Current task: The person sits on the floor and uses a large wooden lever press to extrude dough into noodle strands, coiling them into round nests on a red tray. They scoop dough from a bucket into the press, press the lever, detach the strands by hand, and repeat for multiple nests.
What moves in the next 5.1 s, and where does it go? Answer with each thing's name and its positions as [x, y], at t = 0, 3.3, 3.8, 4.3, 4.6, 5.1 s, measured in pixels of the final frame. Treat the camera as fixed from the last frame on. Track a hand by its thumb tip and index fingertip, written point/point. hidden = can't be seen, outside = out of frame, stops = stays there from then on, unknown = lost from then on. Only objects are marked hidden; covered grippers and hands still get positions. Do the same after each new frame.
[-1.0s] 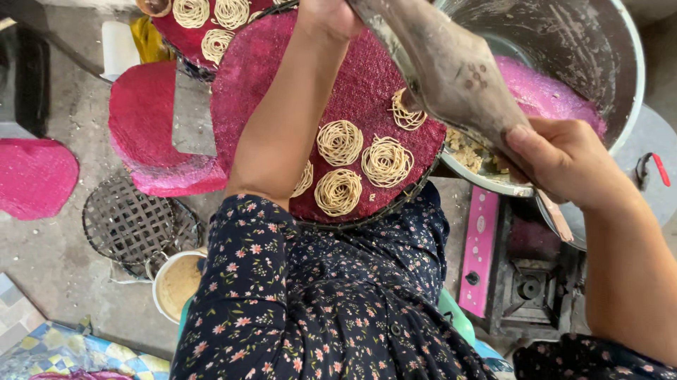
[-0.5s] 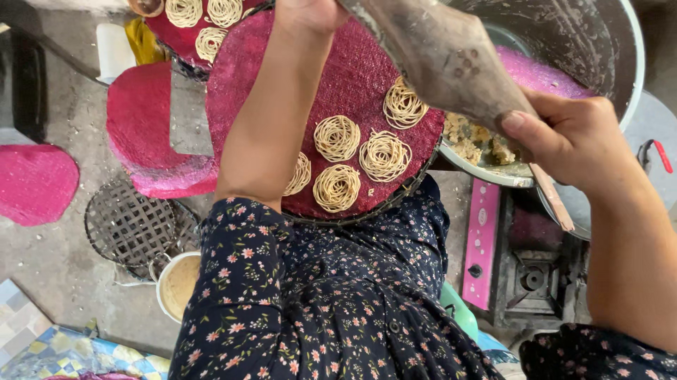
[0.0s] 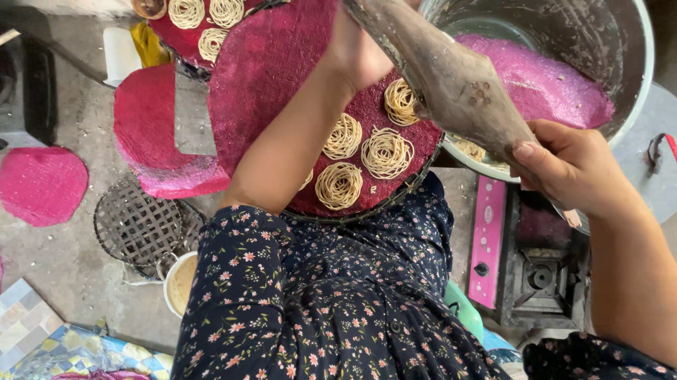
wooden press half with plunger: [465, 93] [367, 28] [372, 28] [454, 12] [436, 57] [446, 314]
wooden press half with metal barrel: [428, 95] [341, 47] [350, 49] [415, 32] [405, 76] [411, 265]
right hand: [518, 146]/[513, 153] [421, 76]/[427, 64] [421, 82]/[422, 87] [488, 96]/[471, 101] [474, 130]/[458, 156] [386, 303]/[409, 288]

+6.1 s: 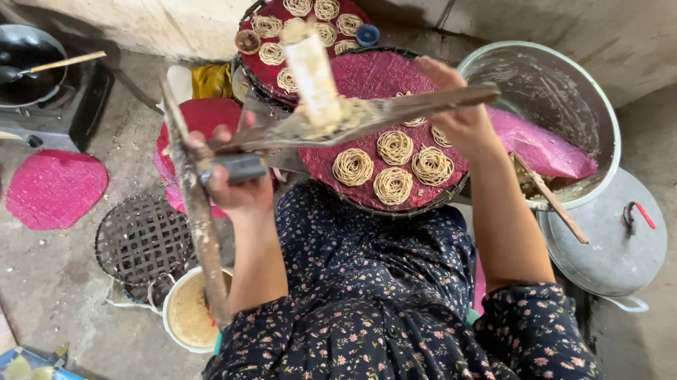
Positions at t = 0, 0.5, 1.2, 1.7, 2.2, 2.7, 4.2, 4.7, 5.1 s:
wooden press half with plunger: [333, 121] [241, 133] [278, 137] [326, 132] [337, 130] [442, 147] [539, 184] [538, 174] [538, 168]
wooden press half with metal barrel: [196, 190] [136, 230] [162, 208] [212, 171] [226, 159] [353, 91] [514, 151] [513, 143] [508, 135]
wooden-handled dough spatula: [550, 198] [550, 198] [550, 198] [550, 198] [550, 198] [566, 153] [618, 177] [599, 179] [568, 176]
loosely coiled noodle nest: [413, 116] [407, 110] [498, 110] [500, 161] hidden hidden hidden hidden hidden
left hand: [225, 171]/[204, 143] [141, 206]/[122, 184] [173, 186]/[155, 163] [225, 154]/[212, 131] [240, 143]/[229, 121] [375, 113]/[372, 84] [531, 170]/[538, 142] [529, 161]/[534, 131] [525, 142]/[523, 127]
right hand: [424, 107]/[426, 70] [403, 113]/[415, 100] [503, 104]/[506, 98] [501, 164]/[503, 154] [481, 170]/[485, 164] [516, 182]/[526, 179] [564, 178]/[570, 192] [549, 191]/[555, 200] [501, 190]/[510, 191]

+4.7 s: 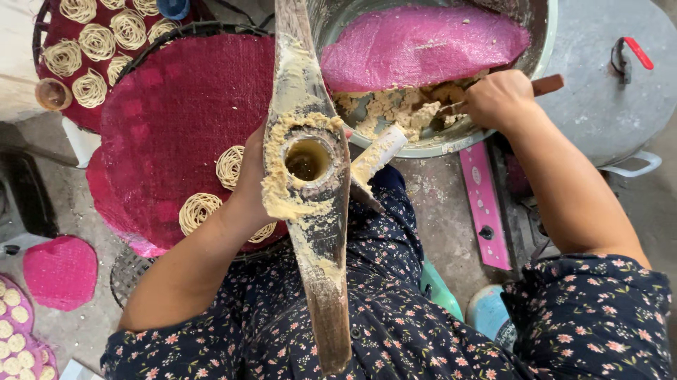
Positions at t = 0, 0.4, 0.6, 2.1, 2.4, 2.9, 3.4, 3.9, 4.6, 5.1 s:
wooden press half with plunger: [358, 188] [362, 172] [359, 166] [349, 202] [368, 169] [370, 157] [374, 157] [374, 171] [379, 158] [411, 161]
wooden press half with metal barrel: [307, 161] [300, 148] [281, 149] [285, 130] [390, 116] [382, 92] [382, 81] [369, 76] [375, 60] [403, 64]
wooden-handled dough spatula: [502, 95] [458, 113] [471, 108] [542, 86] [585, 62] [530, 128] [551, 47] [531, 16] [549, 43] [421, 103]
lump of pale dough: hidden hidden hidden [446, 74] [448, 74] [350, 109] [342, 103] [328, 83] [336, 63] [381, 50]
left hand: [340, 174]/[332, 125] [324, 150]/[326, 116] [277, 110]/[324, 112] [315, 152]/[310, 109] [389, 134]/[386, 86] [368, 96]/[364, 71] [363, 88]/[356, 72] [355, 79]/[351, 55] [362, 67]/[352, 52] [394, 76]/[386, 43]
right hand: [478, 102]/[489, 108] [420, 126]/[434, 119] [430, 125]/[448, 115] [553, 107]/[559, 91] [623, 77]/[611, 57] [430, 102]/[411, 91] [531, 36]/[574, 3] [543, 15]/outside [522, 30]/[552, 7] [455, 112]/[462, 105]

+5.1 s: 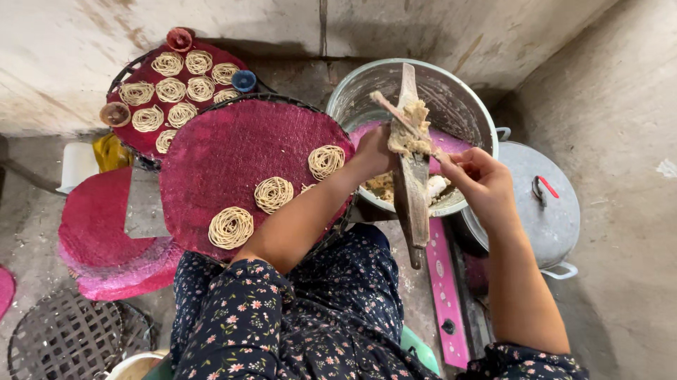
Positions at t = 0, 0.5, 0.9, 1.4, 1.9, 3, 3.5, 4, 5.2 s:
wooden press half with plunger: [407, 216] [404, 195] [400, 213] [393, 217] [382, 210] [397, 218] [386, 224] [353, 209] [330, 222]
wooden press half with metal barrel: [410, 148] [413, 132] [420, 139] [400, 143] [407, 149] [395, 132] [394, 137] [298, 113] [251, 244]
wooden-handled dough spatula: [439, 153] [472, 161] [476, 155] [473, 167] [527, 124] [471, 159] [457, 159] [476, 202] [441, 203]
lump of pale dough: [410, 127] [409, 116] [428, 108] [425, 135] [420, 135] [402, 123] [401, 116] [299, 108] [254, 247]
left hand: [404, 154]/[400, 134] [403, 139]/[398, 130] [406, 146]/[404, 138] [394, 142]/[394, 136] [399, 152]/[398, 138] [386, 134]/[384, 125] [388, 142]/[387, 132] [331, 144]/[336, 102] [263, 249]/[252, 219]
right hand: [453, 169]/[456, 168] [463, 166]/[479, 159] [469, 159]/[483, 155] [495, 172]/[494, 177] [473, 138]/[493, 140] [462, 162]/[477, 156] [449, 165]/[463, 160] [443, 189]/[454, 179] [348, 225]/[319, 218]

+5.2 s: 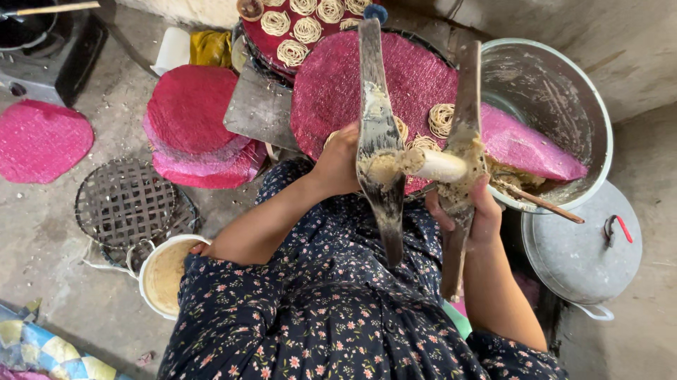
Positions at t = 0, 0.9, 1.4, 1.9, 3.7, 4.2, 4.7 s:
wooden press half with plunger: [463, 169] [311, 161] [133, 170] [155, 166] [426, 120] [423, 123] [419, 151]
wooden press half with metal barrel: [381, 164] [290, 176] [206, 178] [222, 178] [389, 134] [380, 127] [374, 145]
round woven tray with red liner: [379, 111] [379, 111] [384, 114] [383, 125] [391, 115] stops
left hand: [388, 172]/[393, 140] [325, 186]/[315, 158] [200, 144]/[211, 129] [214, 140]/[223, 128] unknown
right hand: [489, 176]/[448, 163] [350, 245]/[371, 162] [425, 194]/[451, 186] [456, 178]/[474, 149] [462, 173]/[439, 167] [469, 192]/[459, 183] [462, 219]/[442, 200]

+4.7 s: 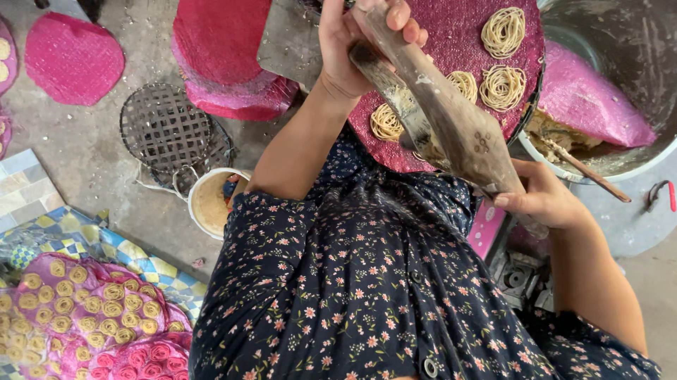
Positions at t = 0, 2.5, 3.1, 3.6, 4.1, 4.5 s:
wooden press half with plunger: [471, 137] [465, 54] [464, 87] [501, 56] [415, 38] [420, 37]
wooden press half with metal barrel: [423, 125] [443, 71] [442, 97] [467, 61] [385, 55] [392, 52]
left hand: outside/[381, 5] outside [443, 51]/[447, 61] [437, 37]/[434, 25] outside outside
right hand: [500, 204]/[483, 176] [491, 121]/[489, 113] [497, 148]/[489, 134] [513, 124]/[504, 121] [456, 80]/[442, 101] [464, 84]/[458, 86]

